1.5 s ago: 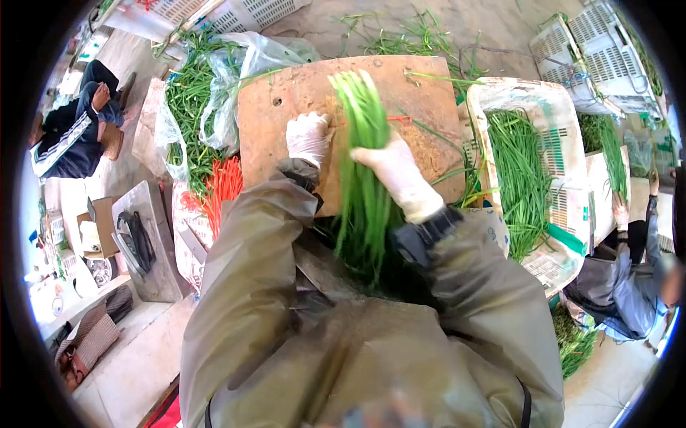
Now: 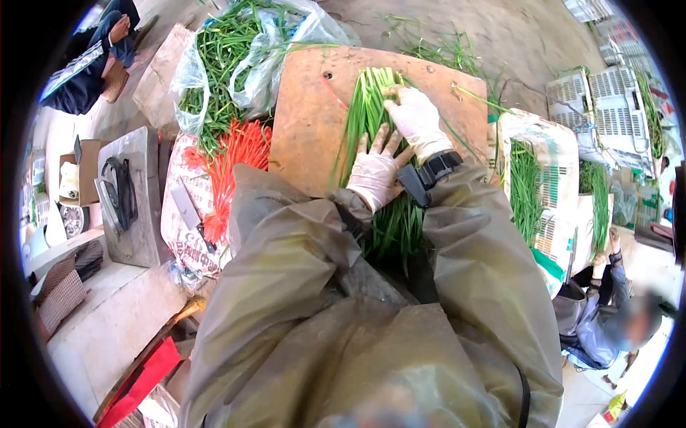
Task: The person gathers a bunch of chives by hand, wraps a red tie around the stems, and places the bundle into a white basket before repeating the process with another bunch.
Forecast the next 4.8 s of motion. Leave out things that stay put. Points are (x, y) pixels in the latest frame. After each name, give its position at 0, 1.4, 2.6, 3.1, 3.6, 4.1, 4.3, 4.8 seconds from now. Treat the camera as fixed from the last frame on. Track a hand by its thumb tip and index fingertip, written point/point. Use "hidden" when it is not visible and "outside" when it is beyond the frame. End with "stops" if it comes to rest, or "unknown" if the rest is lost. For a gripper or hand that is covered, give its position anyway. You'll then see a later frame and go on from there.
bunch of green chives: (384, 160) (384, 156) (387, 155) (388, 154) (388, 162) (399, 170) (396, 160) (389, 152)
left hand: (403, 181)/(414, 145) (400, 184)/(408, 147) (404, 178)/(412, 150) (403, 178)/(417, 146) (396, 152)/(410, 139) (408, 176)/(426, 151) (408, 174)/(423, 149) (411, 174)/(419, 148)
right hand: (390, 94)/(389, 88) (367, 125)/(372, 120) (380, 82)/(373, 69) (419, 29)/(426, 24) (391, 176)/(405, 154) (529, 197)/(528, 191) (518, 176)/(521, 174) (521, 167)/(521, 165)

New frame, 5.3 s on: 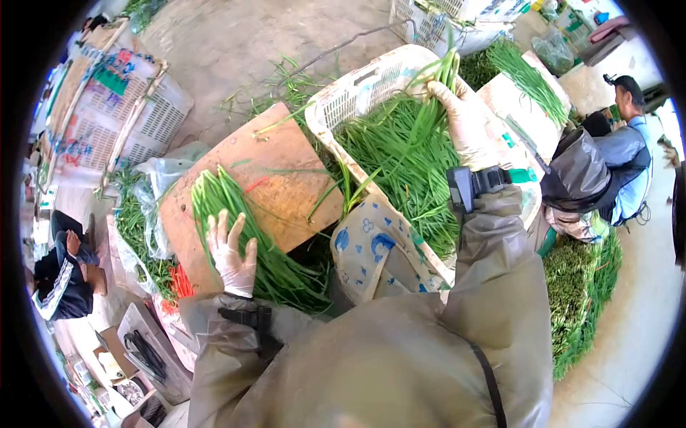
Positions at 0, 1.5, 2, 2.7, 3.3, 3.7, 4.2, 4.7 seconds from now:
bunch of green chives: (247, 241) (223, 276) (223, 276) (248, 236) (256, 245) stops
small handful of chives: (431, 116) (300, 283) (260, 306) hidden hidden hidden hidden hidden
left hand: (252, 241)/(243, 213) (287, 327)/(288, 310) (271, 313)/(282, 301) (234, 207)/(230, 204) (253, 226)/(235, 201) stops
right hand: (433, 82)/(428, 76) (259, 191)/(281, 180) (197, 244)/(205, 236) (281, 277)/(282, 269) (460, 199)/(462, 197) (427, 204)/(433, 214) (486, 180)/(488, 176) (476, 216)/(481, 212)

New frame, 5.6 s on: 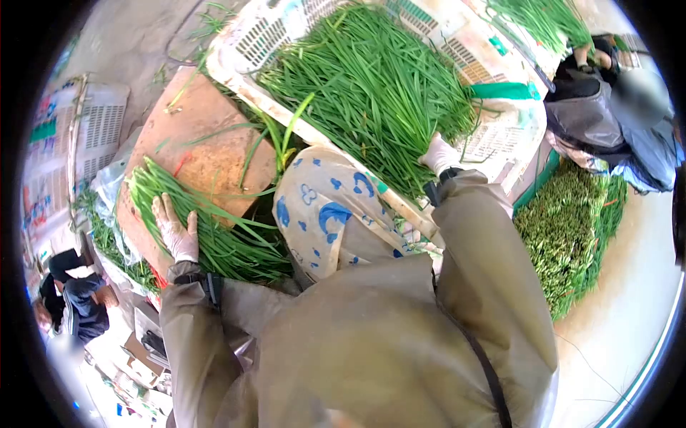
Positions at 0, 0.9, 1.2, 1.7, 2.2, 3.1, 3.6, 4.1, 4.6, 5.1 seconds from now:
bunch of green chives: (199, 223) (165, 244) stops
bunch of green chives: (407, 118) (450, 127) (393, 259) (171, 381) (214, 290) (184, 356) (213, 410) (225, 408) (227, 413) (222, 390)
left hand: (191, 210)/(164, 191) (258, 276)/(211, 242) (423, 300)/(499, 317) (168, 406)/(163, 372) (157, 247)/(180, 221) (225, 392)/(211, 347) outside/(236, 405) outside/(248, 407) (258, 424)/(248, 410) (248, 411)/(217, 391)
right hand: (421, 157)/(437, 137) (483, 154)/(476, 156) (460, 330)/(454, 290) outside/(197, 396) (180, 311)/(195, 270) (140, 357)/(112, 310) (225, 418)/(195, 389) (220, 424)/(207, 392) (221, 407)/(212, 395) (234, 393)/(208, 370)

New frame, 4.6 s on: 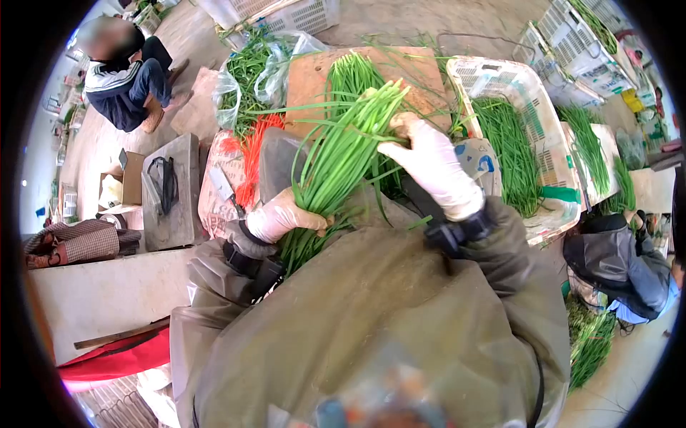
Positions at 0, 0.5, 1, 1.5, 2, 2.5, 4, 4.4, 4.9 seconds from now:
bunch of green chives: (334, 171) (330, 169) (340, 190) (345, 198) (337, 185) (328, 168) (310, 171) stops
left hand: (324, 223)/(332, 203) (313, 215)/(307, 174) (310, 229)/(313, 185) (311, 230)/(318, 190) (325, 238)/(320, 200) (332, 223)/(324, 184) (285, 243)/(323, 209) (290, 246)/(326, 210) (295, 246)/(330, 212)
right hand: (390, 138)/(394, 127) (436, 132)/(443, 109) (424, 116)/(438, 117) (435, 97)/(442, 102) (440, 122)/(445, 120) (327, 230)/(330, 226) (396, 105)/(397, 102) (438, 113)/(425, 123) (399, 124)/(402, 120)

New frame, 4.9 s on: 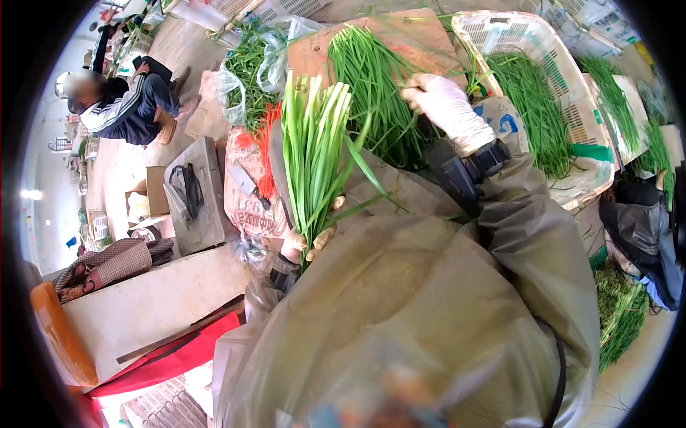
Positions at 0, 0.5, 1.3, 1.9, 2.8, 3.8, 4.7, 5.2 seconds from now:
bunch of green chives: (314, 163) (319, 163) (322, 162) (338, 164) (359, 159) (423, 46) (357, 151) (330, 143)
left hand: (306, 242)/(343, 198) (310, 240)/(346, 197) (318, 242)/(351, 199) (320, 248)/(348, 200) (351, 230)/(354, 188) (200, 68)/outside (317, 75)/(339, 58) (286, 80)/(330, 35)
right hand: (404, 93)/(408, 87) (396, 97)/(393, 88) (424, 68)/(429, 70) (418, 76)/(419, 71) (425, 76)/(385, 70) outside (339, 76)/(355, 64) (437, 8)/outside

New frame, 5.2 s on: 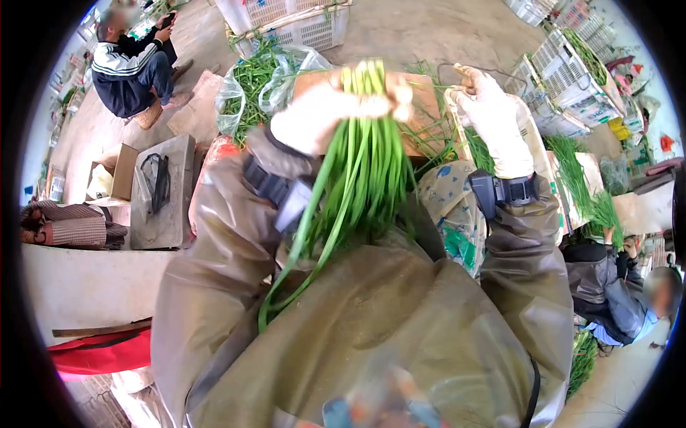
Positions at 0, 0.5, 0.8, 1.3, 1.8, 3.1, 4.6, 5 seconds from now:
bunch of green chives: (359, 166) (372, 73) (398, 130) (429, 179) (359, 119) (365, 138) stops
bunch of green chives: hidden hidden hidden hidden hidden (476, 209) (476, 201) (487, 196)
left hand: (384, 107)/(408, 90) (435, 136)/(450, 134) (447, 221)/(446, 213) (417, 142)/(434, 137) (330, 62)/(348, 67) (360, 111)/(345, 99) (364, 108)/(349, 98) (366, 112)/(334, 92)
right hand: (457, 88)/(462, 69) (482, 118)/(481, 112) (483, 106)/(476, 94) (433, 70)/(410, 69) (352, 120)/(362, 113) (487, 231)/(495, 232) (470, 231)/(471, 234) (496, 223)/(506, 217)

